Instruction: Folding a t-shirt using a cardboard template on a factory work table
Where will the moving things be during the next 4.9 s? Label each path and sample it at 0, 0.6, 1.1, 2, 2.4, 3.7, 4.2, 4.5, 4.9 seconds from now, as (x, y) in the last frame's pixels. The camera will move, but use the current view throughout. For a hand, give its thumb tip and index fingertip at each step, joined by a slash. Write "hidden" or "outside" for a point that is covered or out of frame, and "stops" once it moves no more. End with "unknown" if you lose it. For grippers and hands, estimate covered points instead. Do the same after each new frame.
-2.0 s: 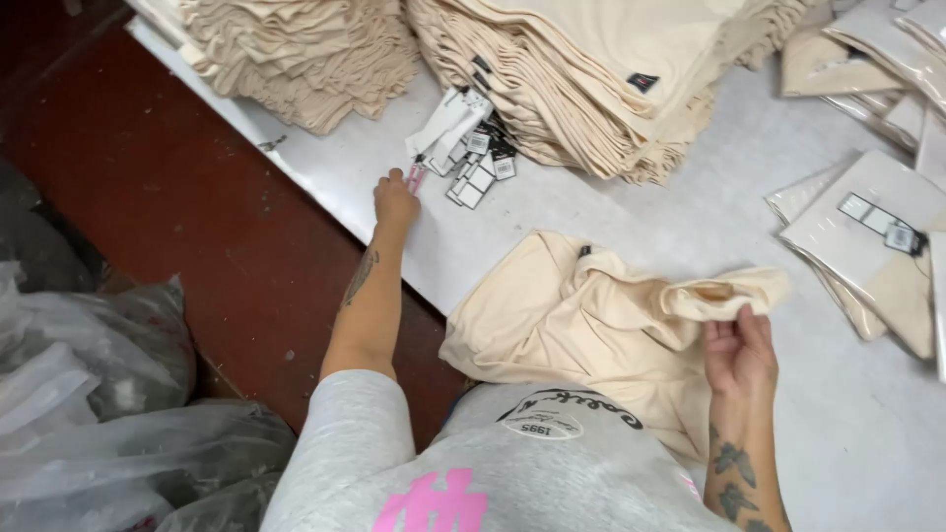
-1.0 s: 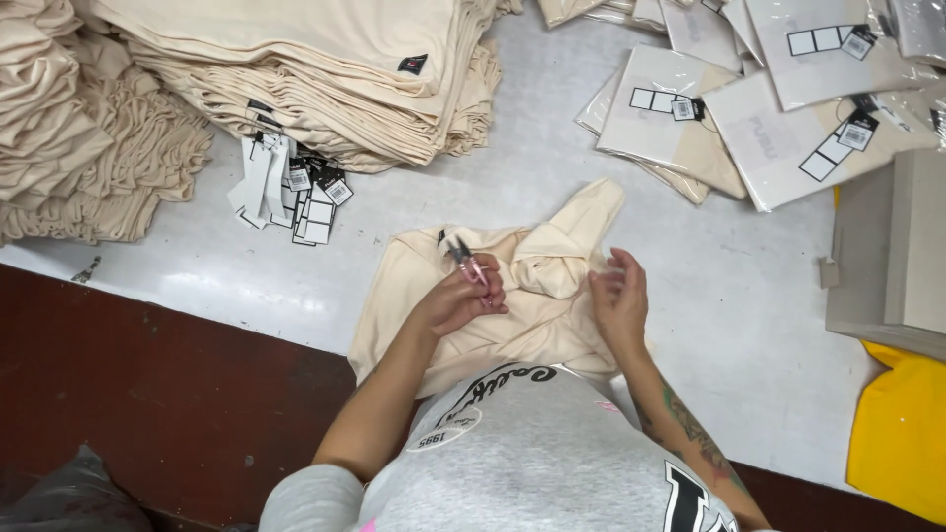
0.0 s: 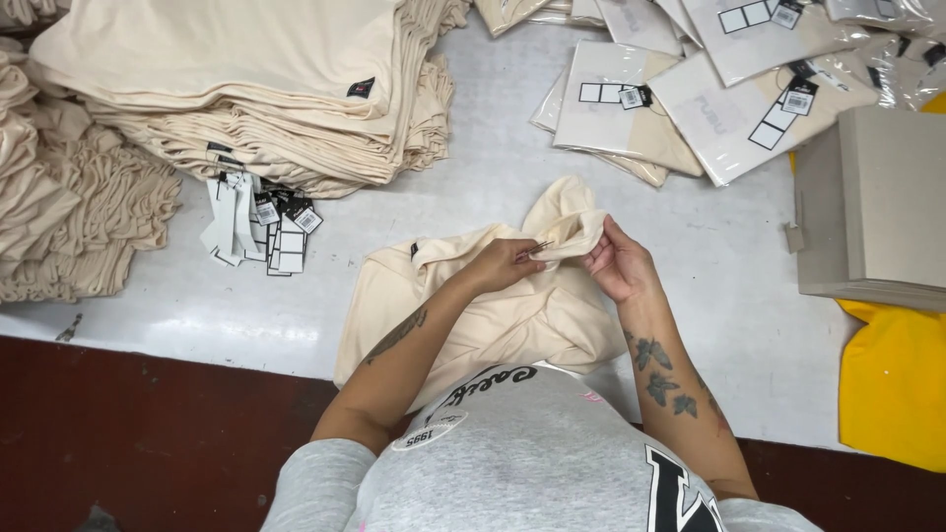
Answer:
cream t-shirt: (485, 307) (470, 302) stops
pink thread snips: (532, 251) (525, 271) stops
left hand: (543, 266)/(544, 254) (544, 277)/(539, 269) (521, 275)/(519, 255) (519, 274)/(528, 252) stops
right hand: (605, 219)/(595, 218) (569, 254)/(566, 253) (550, 254)/(555, 245) (542, 261)/(545, 251) (542, 259)/(548, 249) (539, 261)/(546, 250) stops

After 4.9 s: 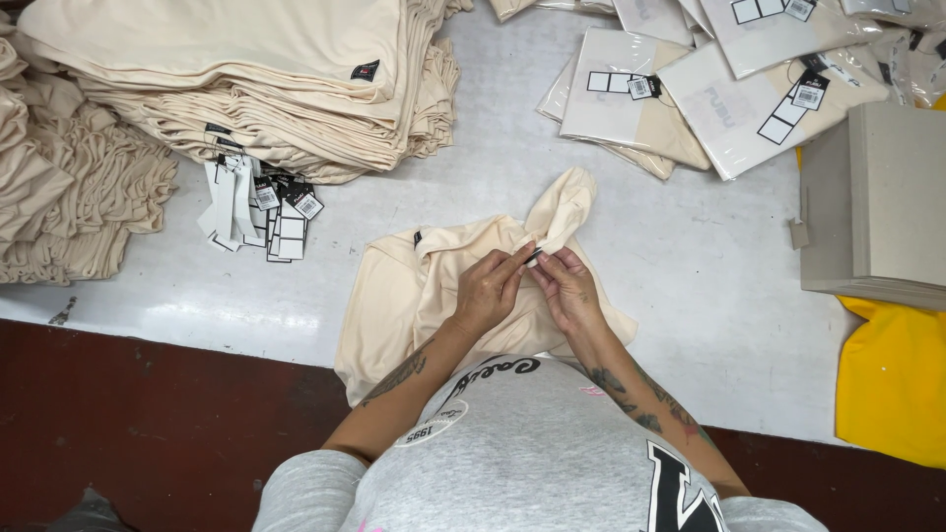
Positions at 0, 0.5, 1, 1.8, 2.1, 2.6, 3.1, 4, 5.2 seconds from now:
right hand: (539, 256)/(545, 245) (539, 257)/(543, 247) (539, 256)/(543, 244) (538, 257)/(541, 245) (556, 244)/(555, 237) (546, 246)/(551, 239) (546, 249)/(551, 239) (542, 253)/(545, 241) (539, 254)/(541, 241)

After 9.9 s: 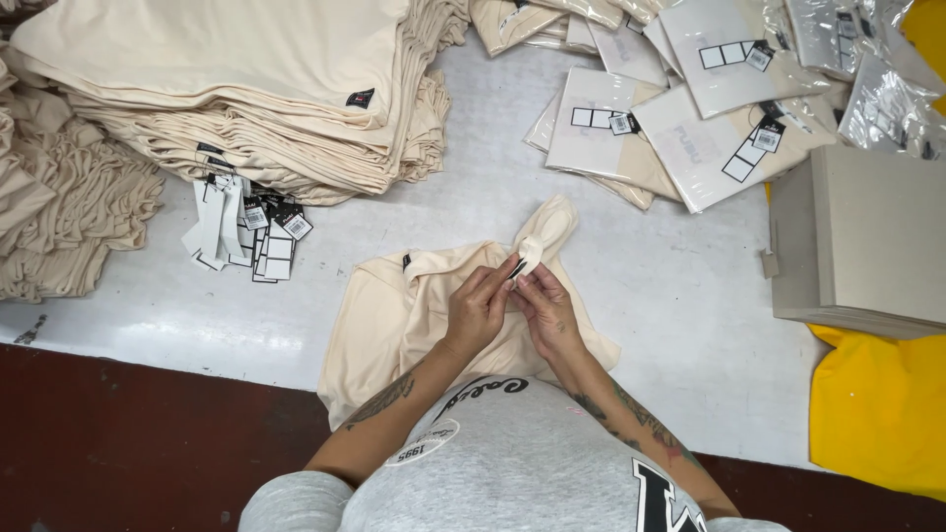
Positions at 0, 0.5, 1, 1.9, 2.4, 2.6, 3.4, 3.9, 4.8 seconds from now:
pink thread snips: (513, 272) (512, 271) (511, 271) (508, 271) (510, 269) (510, 269) (501, 289) (508, 289) (513, 292)
left hand: (509, 281)/(516, 255) (507, 281)/(518, 257) (508, 282)/(515, 256) (506, 282)/(513, 256) (508, 281)/(514, 255) (507, 282)/(512, 255) (511, 292)/(506, 281) (517, 301)/(517, 269) (520, 294)/(522, 282)
right hand: (519, 278)/(524, 257) (515, 279)/(522, 255) (514, 279)/(522, 256) (513, 283)/(522, 257) (514, 284)/(527, 256) (513, 284)/(526, 256) (547, 265)/(541, 266) (573, 267)/(574, 265) (559, 273)/(560, 266)

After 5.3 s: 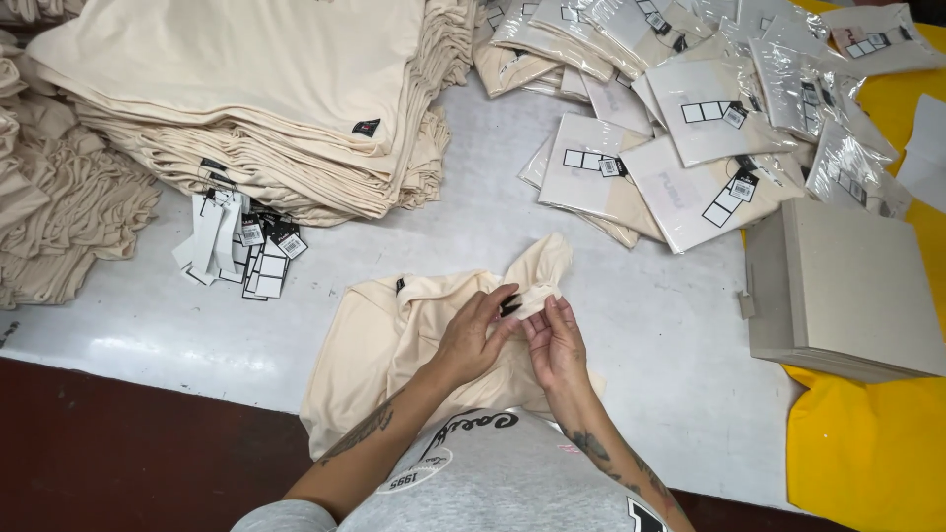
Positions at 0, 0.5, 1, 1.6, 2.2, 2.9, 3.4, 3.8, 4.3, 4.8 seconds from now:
cream t-shirt: (436, 343) (437, 342) (481, 340) (519, 369) (712, 357) (551, 274) (536, 301) (530, 308) (642, 520) outside
pink thread snips: (504, 307) (508, 311) (398, 275) (272, 296) stops
left hand: (514, 321)/(514, 285) (515, 315)/(519, 292) (388, 271)/(398, 258) (455, 318)/(444, 272) (414, 216)/(421, 205) (408, 312)/(397, 297) (376, 335)/(372, 309) (369, 335)/(363, 322) (443, 392)/(463, 384) (452, 485)/(452, 452)
right hand: (550, 301)/(549, 293) (546, 301)/(547, 293) (641, 293)/(637, 283) (677, 400)/(674, 378) (899, 393)/(900, 355) (654, 430)/(671, 436) (540, 407)/(554, 386) (651, 428)/(690, 438) unknown

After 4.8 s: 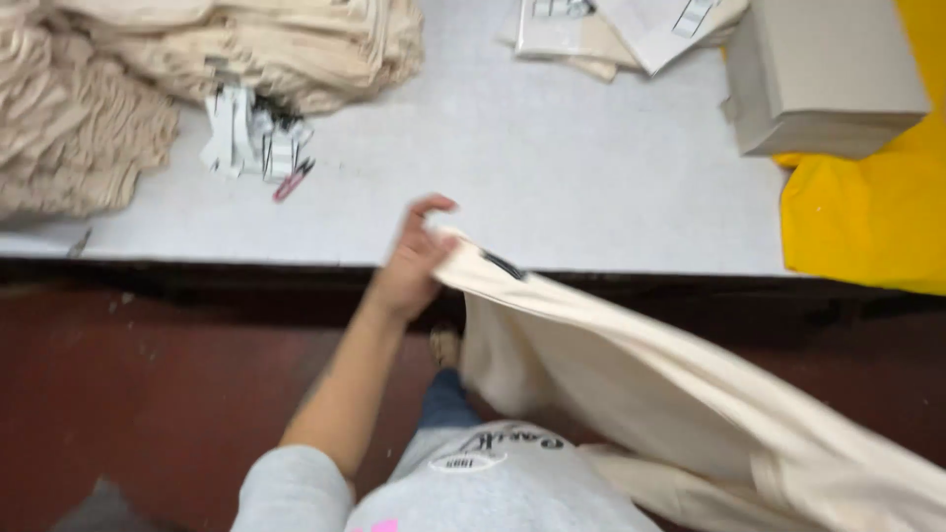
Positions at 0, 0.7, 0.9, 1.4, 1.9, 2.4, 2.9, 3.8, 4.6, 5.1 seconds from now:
cream t-shirt: (665, 406) (550, 221) (539, 182) (540, 182) (553, 181) (557, 165) (557, 165) (557, 165) (537, 184) (535, 191)
grey cardboard sheet: (840, 44) (840, 44) (840, 44) (840, 44) (840, 44) (840, 44) (837, 35) (864, 2) (606, 126) (636, 168)
left hand: (464, 249)/(459, 224) (356, 138)/(348, 115) (435, 174)/(429, 143) (440, 149)/(439, 131) (438, 123)/(430, 108) (491, 142)/(483, 124) (505, 184)/(503, 162) (510, 196)/(508, 174) (545, 104)/(535, 97) (600, 121)/(593, 116)

